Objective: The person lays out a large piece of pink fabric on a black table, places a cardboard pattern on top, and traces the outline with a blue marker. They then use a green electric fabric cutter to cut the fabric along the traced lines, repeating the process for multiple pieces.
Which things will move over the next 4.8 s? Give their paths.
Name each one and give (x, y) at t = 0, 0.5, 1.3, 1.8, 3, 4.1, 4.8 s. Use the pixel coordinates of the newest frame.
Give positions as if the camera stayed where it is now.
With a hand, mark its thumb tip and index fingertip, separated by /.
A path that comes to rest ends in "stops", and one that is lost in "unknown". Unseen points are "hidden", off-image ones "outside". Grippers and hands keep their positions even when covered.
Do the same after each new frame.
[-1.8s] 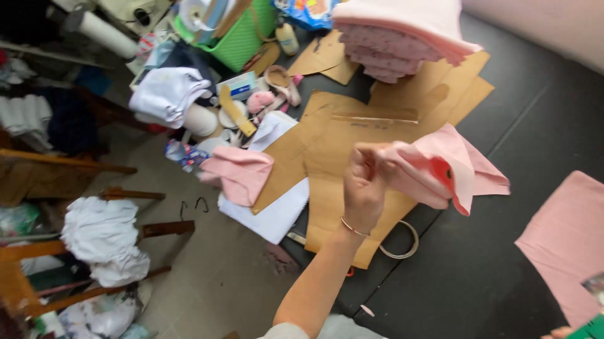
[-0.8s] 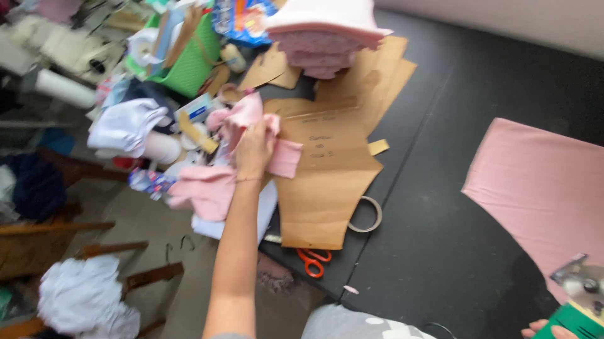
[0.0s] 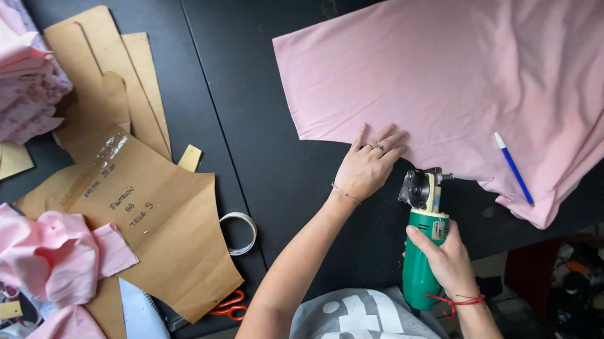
green electric fabric cutter: (425, 237) (417, 207) (425, 172) (448, 149) (539, 154) (562, 149) (558, 130)
left hand: (391, 154)/(403, 149) (391, 145)/(403, 146) (387, 129)/(398, 132) (389, 126)/(398, 127) (446, 107)/(452, 106) (477, 101)/(491, 95) (481, 96)/(492, 98)
right hand: (411, 229)/(423, 224) (404, 197)/(415, 198) (422, 156)/(426, 158) (451, 129)/(444, 139) (524, 155)/(530, 147) (551, 152)/(552, 139) (546, 133)/(547, 119)

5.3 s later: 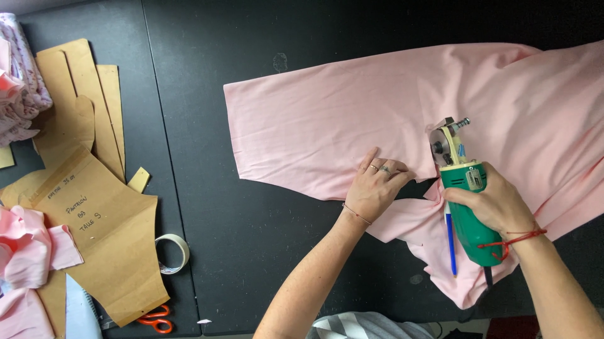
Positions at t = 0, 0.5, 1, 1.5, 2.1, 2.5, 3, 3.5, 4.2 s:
green electric fabric cutter: (464, 190) (454, 146) (441, 83) (472, 277) (409, 327) (398, 298) (392, 281) (363, 260) (342, 231)
pink fabric pants panel: (330, 122) (330, 122) (330, 122) (296, 212) (289, 205) (260, 206) (258, 206) (249, 209) (249, 209)
left hand: (398, 171)/(410, 174) (399, 171)/(410, 175) (388, 174)/(401, 174) (281, 304)/(278, 295) (209, 221)/(203, 218) (289, 260)/(292, 259) (315, 270)/(321, 269) (312, 271)/(317, 272) (324, 267)/(321, 265)
right hand: (447, 192)/(461, 180) (433, 147)/(446, 138) (421, 87)/(432, 87) (452, 283)/(464, 260) (394, 338)/(405, 306) (385, 312)/(395, 276) (378, 292)/(384, 258) (351, 274)/(360, 247) (317, 241)/(343, 218)

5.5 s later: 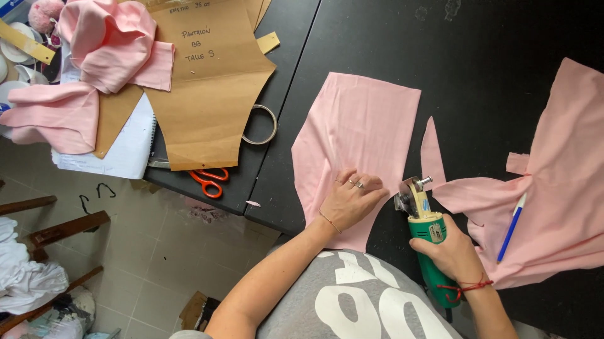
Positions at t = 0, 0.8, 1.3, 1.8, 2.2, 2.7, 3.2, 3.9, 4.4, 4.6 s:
green electric fabric cutter: (428, 240) (419, 209) (418, 189) (417, 167) (418, 143) (420, 115) (495, 268) (460, 235) (441, 213) (441, 213)
left hand: (380, 189)/(386, 192) (381, 192)/(381, 192) (383, 200)/(392, 198) (381, 198)/(391, 197) (381, 199)/(392, 197) (383, 199)/(394, 196) (410, 160)/(414, 151) (314, 236)/(304, 244) (160, 228)/(150, 222) (266, 247)/(262, 238)
right hand: (414, 242)/(429, 228) (394, 210)/(418, 197) (391, 189)/(416, 177) (390, 166)/(415, 159) (390, 142)/(416, 137) (397, 115)/(423, 108) (473, 269)/(494, 258) (439, 247)/(479, 234) (386, 232)/(403, 218) (351, 249)/(349, 239)

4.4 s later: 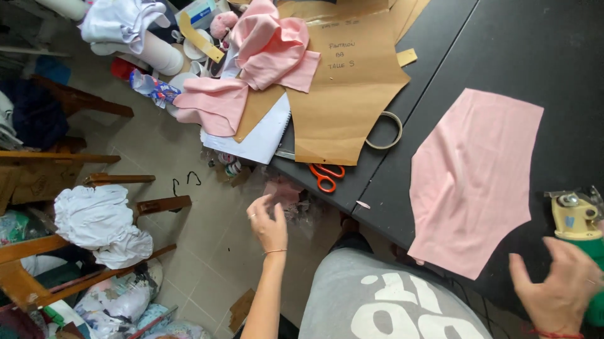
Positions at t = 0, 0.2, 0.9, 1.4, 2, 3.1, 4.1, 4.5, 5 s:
pink fabric pants panel: (474, 179) (474, 179) (497, 178) (539, 189) (492, 227) (493, 194) stops
roll of masking tape: (383, 130) (383, 130) (383, 130) (383, 130) (383, 130) (384, 122) (532, 264) (537, 269) (539, 272)
left hand: (279, 209)/(272, 202) (389, 243)/(386, 234) (486, 269)/(500, 218) (505, 161)/(538, 154) (429, 261)/(437, 269) (405, 136)/(394, 125) (538, 260)/(525, 271) (556, 274)/(525, 275) (555, 277)/(526, 279)
right hand: (516, 257)/(546, 243) (468, 268)/(467, 256) (524, 261)/(523, 260) outside (557, 317)/(539, 305) unknown

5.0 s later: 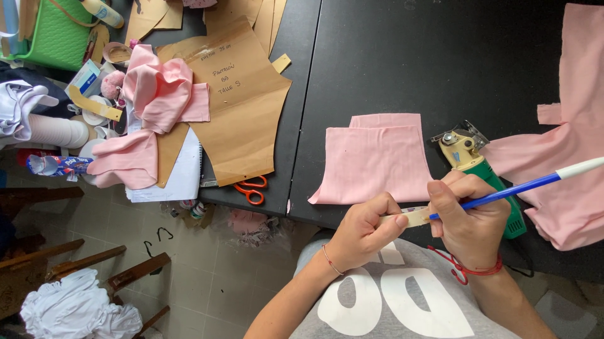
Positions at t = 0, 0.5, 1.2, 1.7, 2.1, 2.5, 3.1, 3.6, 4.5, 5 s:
green electric fabric cutter: (477, 169) (477, 169) (477, 169) (477, 169) (477, 169) (477, 169) hidden hidden (491, 166) (359, 145)
pink fabric pants panel: (374, 161) (374, 161) (374, 161) (374, 161) (374, 161) (364, 166) (148, 152) (175, 136) stops
blue pen with white cap: (517, 189) (516, 191) (440, 234) (444, 230) (388, 168) (419, 220) (259, 153) (263, 123) stops
roll of masking tape: (410, 217) (408, 217) (385, 197) (277, 164) (291, 150) stops
left hand: (403, 219)/(389, 228) (400, 217)/(387, 227) (393, 192)/(390, 176) (298, 154)/(302, 148) (329, 192)/(323, 185) (321, 196)/(309, 197) (45, 218)/(63, 213) (163, 203)/(166, 201) (442, 204)/(453, 213) (522, 157)/(529, 157)
right hand: (430, 183)/(445, 211) (431, 183)/(443, 208) (407, 194)/(408, 195) (405, 187)/(406, 187) (381, 176)/(399, 167) (405, 214)/(412, 199) (161, 137)/(156, 134) (225, 143)/(237, 139) (460, 194)/(488, 166) (374, 182)/(389, 159)

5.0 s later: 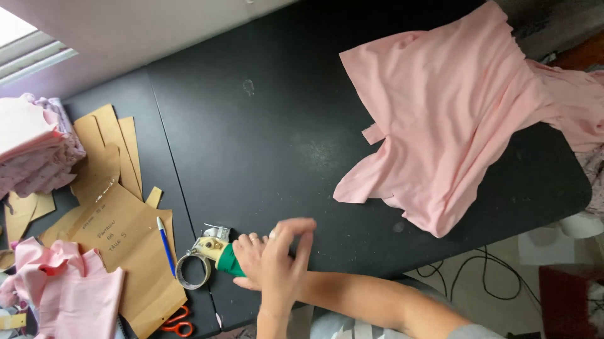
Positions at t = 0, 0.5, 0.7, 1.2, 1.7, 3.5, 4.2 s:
green electric fabric cutter: (225, 254) (251, 264) stops
large pink fabric sheet: (444, 111) (455, 108) (471, 109) (392, 116) (437, 141) (397, 108) (402, 127)
left hand: (307, 230)/(315, 225) (382, 187)/(369, 180) (394, 154)/(395, 153) (139, 167)/(131, 102) (303, 199)/(289, 192) (286, 202)/(289, 200) (293, 258)/(276, 262)
right hand: (266, 268)/(267, 243) (437, 243)/(428, 230) (501, 192)/(491, 187) (575, 91)/(554, 86) (588, 144)/(575, 139) (579, 137)/(580, 121) (565, 175)/(586, 181)

